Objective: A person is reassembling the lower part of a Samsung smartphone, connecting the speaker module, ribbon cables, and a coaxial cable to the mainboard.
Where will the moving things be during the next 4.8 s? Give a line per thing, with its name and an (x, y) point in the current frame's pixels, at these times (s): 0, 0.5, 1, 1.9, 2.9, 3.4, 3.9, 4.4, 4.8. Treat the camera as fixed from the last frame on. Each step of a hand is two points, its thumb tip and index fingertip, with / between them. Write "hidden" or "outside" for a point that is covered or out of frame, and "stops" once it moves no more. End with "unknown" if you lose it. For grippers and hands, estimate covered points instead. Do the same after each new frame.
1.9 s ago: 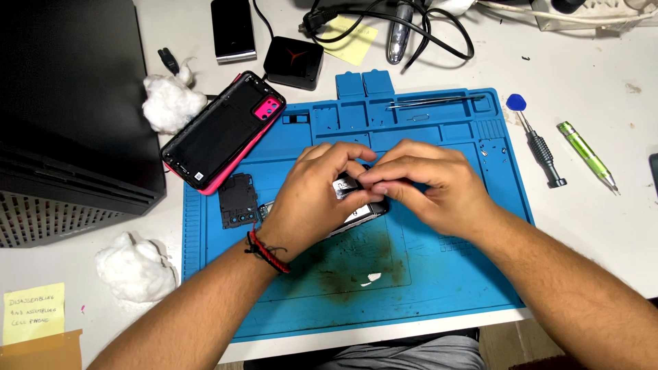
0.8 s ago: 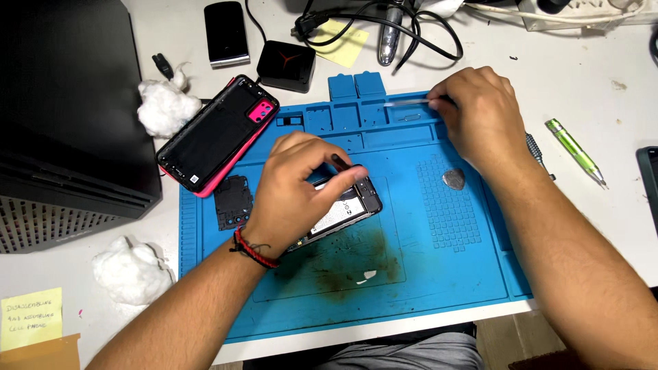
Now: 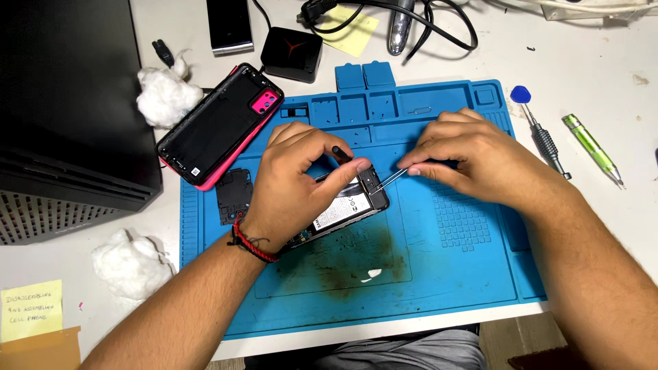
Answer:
small black screwdriver: (344, 159) (347, 161) (355, 163) (361, 175) (360, 182) (358, 177) (354, 175) (340, 170) (341, 171)
left hand: (367, 164)/(347, 164) (368, 169)/(347, 165) (372, 181)/(356, 173) (375, 193)/(370, 183) (381, 197)/(368, 187) (384, 187)/(352, 191) (384, 180)/(353, 187) (368, 168)/(337, 184) (369, 169)/(337, 186)
right hand: (413, 181)/(397, 168) (403, 171)/(395, 168) (411, 176)/(397, 168) (409, 176)/(396, 169) (408, 177)/(395, 169) (408, 175)/(395, 169) (403, 171)/(396, 168) (409, 174)/(397, 165) (407, 177)/(395, 171)

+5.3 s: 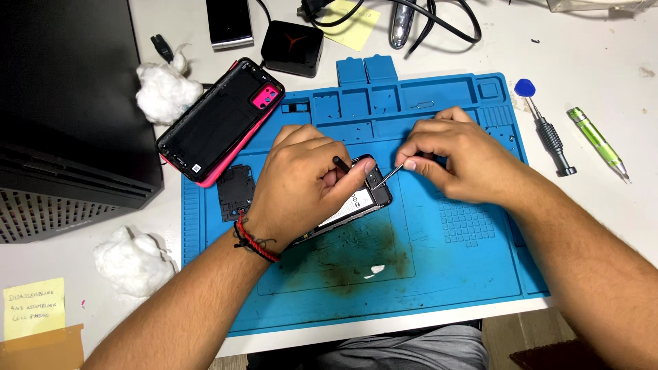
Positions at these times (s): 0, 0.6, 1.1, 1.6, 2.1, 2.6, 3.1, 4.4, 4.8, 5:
metal tweezers: (400, 168) (399, 166) (433, 122) (490, 73) (392, 85) (380, 80) (548, 82) (511, 75) stops
small black screwdriver: (343, 166) (349, 171) (344, 166) (333, 160) (270, 127) (273, 127) (304, 137) (308, 142) stops
left hand: (371, 165)/(338, 183) (376, 173)/(345, 186) (371, 167)/(343, 181) (359, 155)/(338, 165) (289, 107)/(283, 134) (295, 108)/(287, 133) (327, 124)/(317, 140) (333, 133)/(318, 146) stops
right hand: (404, 168)/(395, 166) (405, 165)/(397, 167) (444, 126)/(437, 119) (489, 78)/(484, 75) (396, 84)/(388, 86) (381, 82)/(376, 75) (530, 85)/(531, 79) (395, 93)/(397, 97) (396, 90)/(402, 92) (395, 97)/(397, 92)

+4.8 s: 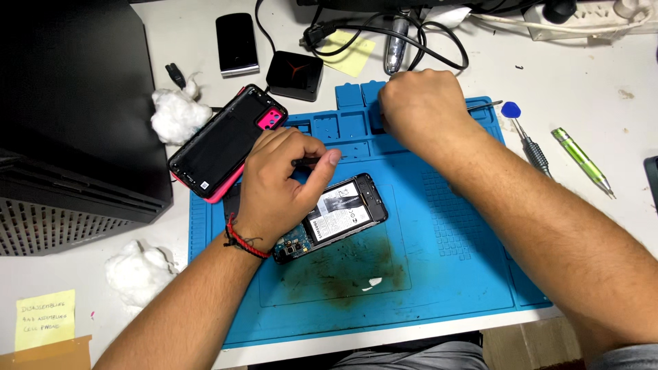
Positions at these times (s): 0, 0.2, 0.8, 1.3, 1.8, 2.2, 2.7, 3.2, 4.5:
small black screwdriver: (313, 161) (313, 161) (315, 162) (315, 162) (315, 163) (316, 164) (316, 164) (317, 164) (355, 195)
left hand: (336, 152)/(322, 164) (337, 150)/(323, 162) (337, 150)/(325, 161) (340, 151)/(325, 162) (339, 152)/(325, 164) (340, 152)/(326, 164) (341, 153)/(326, 164) (342, 154)/(327, 165) (370, 199)/(358, 192)
right hand: (394, 112)/(399, 114) (393, 118)/(394, 114) (383, 126)/(382, 120) (394, 126)/(383, 126) (395, 119)/(390, 118) (384, 119)/(380, 115) (382, 117)/(384, 113) (379, 198)/(386, 205) (382, 195)/(375, 175)

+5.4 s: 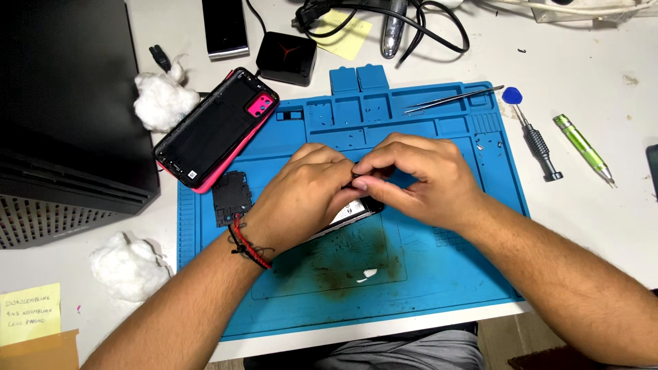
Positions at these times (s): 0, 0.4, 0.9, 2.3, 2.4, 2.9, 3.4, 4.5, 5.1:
small black screwdriver: hidden hidden hidden hidden hidden hidden hidden (426, 92) (418, 107)
left hand: (359, 193)/(347, 192) (361, 194)/(347, 192) (363, 195)/(349, 195) (363, 195)/(364, 191) (364, 194)/(367, 189) (365, 195)/(361, 191) (365, 193)/(365, 183) (337, 246)/(362, 186) (311, 257)/(346, 194)
right hand: (358, 177)/(356, 173) (359, 175)/(358, 173) (357, 178)/(356, 175) (364, 182)/(363, 184) (364, 182)/(364, 184) (357, 182)/(365, 183) (366, 174)/(372, 166) (444, 106)/(426, 110) (409, 136)/(409, 119)

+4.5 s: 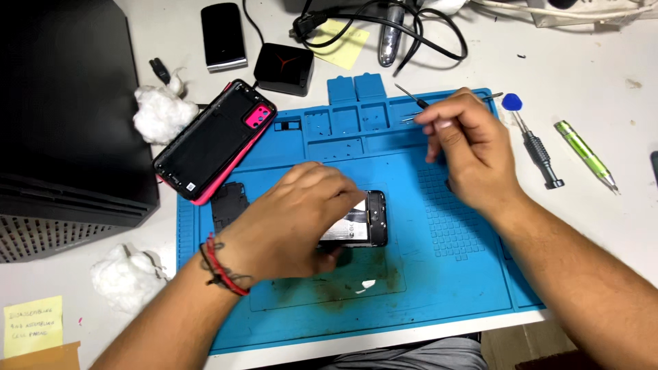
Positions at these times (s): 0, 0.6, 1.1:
small black screwdriver: (421, 103) (414, 117) (410, 169)
opened smartphone with exposed battery: (329, 219) (334, 227) (349, 224)
left hand: (335, 256)/(359, 196) (310, 268)/(343, 204) (314, 239)/(341, 183)
right hand: (439, 116)/(421, 120) (405, 146)/(405, 130) (404, 177)/(398, 171)

